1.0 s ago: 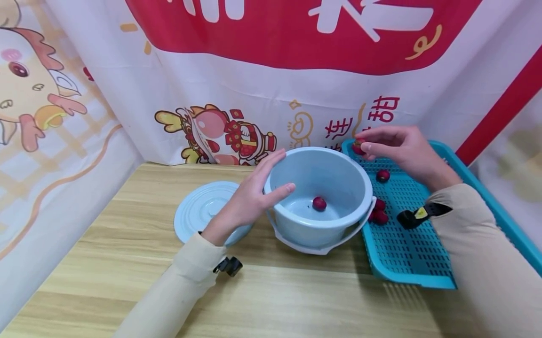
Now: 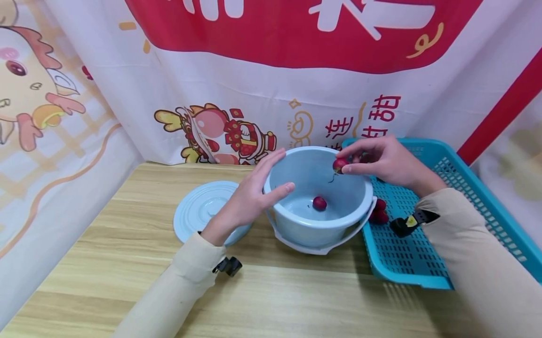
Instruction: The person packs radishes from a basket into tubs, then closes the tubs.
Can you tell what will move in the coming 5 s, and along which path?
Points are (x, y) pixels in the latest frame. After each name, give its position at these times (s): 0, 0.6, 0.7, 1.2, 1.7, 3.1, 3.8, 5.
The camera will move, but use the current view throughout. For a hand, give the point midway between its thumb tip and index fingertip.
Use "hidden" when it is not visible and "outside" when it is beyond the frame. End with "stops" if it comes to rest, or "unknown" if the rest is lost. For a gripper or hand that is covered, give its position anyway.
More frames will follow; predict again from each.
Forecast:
red radish: (340, 165) (330, 217) (330, 217) hidden hidden hidden hidden hidden
teal plastic basket: (423, 216) (423, 216) (423, 216) (423, 216) (423, 216) (423, 216) (423, 216) (432, 203)
right hand: (336, 162) (335, 164) (335, 163) (339, 158) (355, 147) (360, 150) (359, 153) (357, 162)

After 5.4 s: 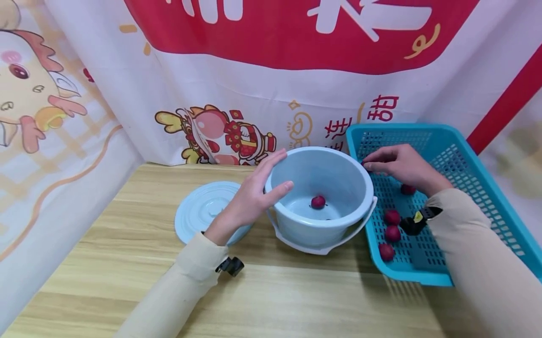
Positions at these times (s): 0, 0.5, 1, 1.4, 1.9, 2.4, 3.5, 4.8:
red radish: hidden hidden hidden hidden (369, 167) (366, 147) (319, 167) hidden
right hand: (358, 162) (369, 162) (366, 163) (361, 169) (360, 169) (359, 146) (316, 169) (314, 168)

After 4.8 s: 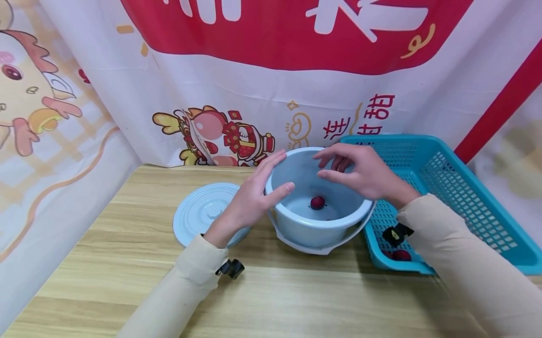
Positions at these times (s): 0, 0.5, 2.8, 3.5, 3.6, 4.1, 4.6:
red radish: hidden hidden hidden (368, 150) (367, 147) (355, 142) (341, 151)
right hand: (313, 168) (332, 150) (359, 181) (361, 148) (360, 146) (350, 142) (336, 150)

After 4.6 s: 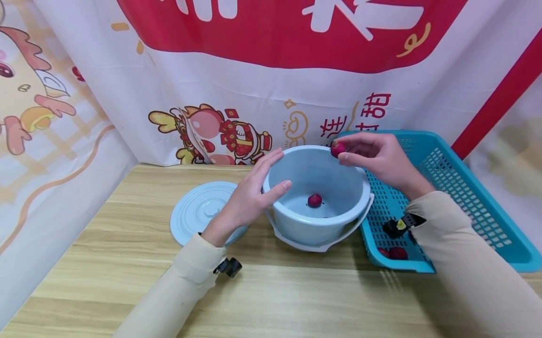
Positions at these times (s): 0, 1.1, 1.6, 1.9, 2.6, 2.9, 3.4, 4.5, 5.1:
red radish: (338, 149) (331, 212) stops
red radish: (418, 233) (418, 233) (418, 233) (418, 233) (418, 233) (418, 233) (418, 233) (412, 226) (401, 199)
right hand: (333, 149) (320, 163) (321, 164) (326, 161) (397, 172) (406, 181) (408, 201) (408, 222) (396, 196)

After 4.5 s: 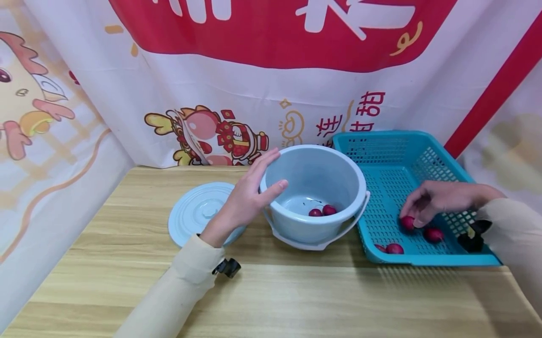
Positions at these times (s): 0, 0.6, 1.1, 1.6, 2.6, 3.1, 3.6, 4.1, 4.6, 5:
red radish: (408, 223) (396, 197) (381, 166) (340, 158) (304, 197) stops
right hand: (404, 219) (392, 193) (377, 164) (338, 155) (314, 163) (317, 164) (358, 150) (426, 172) (428, 206) (418, 222)

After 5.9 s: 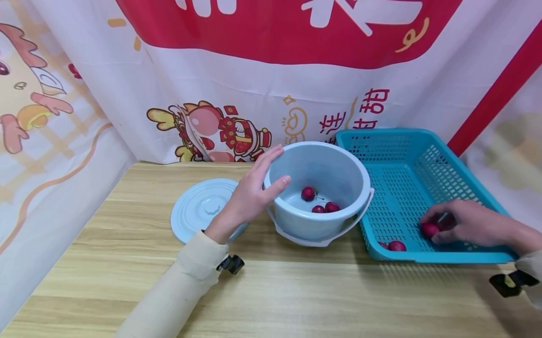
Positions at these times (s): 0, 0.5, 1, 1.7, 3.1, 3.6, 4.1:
red radish: (430, 229) (432, 217) (436, 194) (391, 160) (334, 158) (324, 198) (324, 198)
right hand: (420, 230) (423, 219) (428, 197) (384, 163) (330, 161) (330, 163) (336, 163)

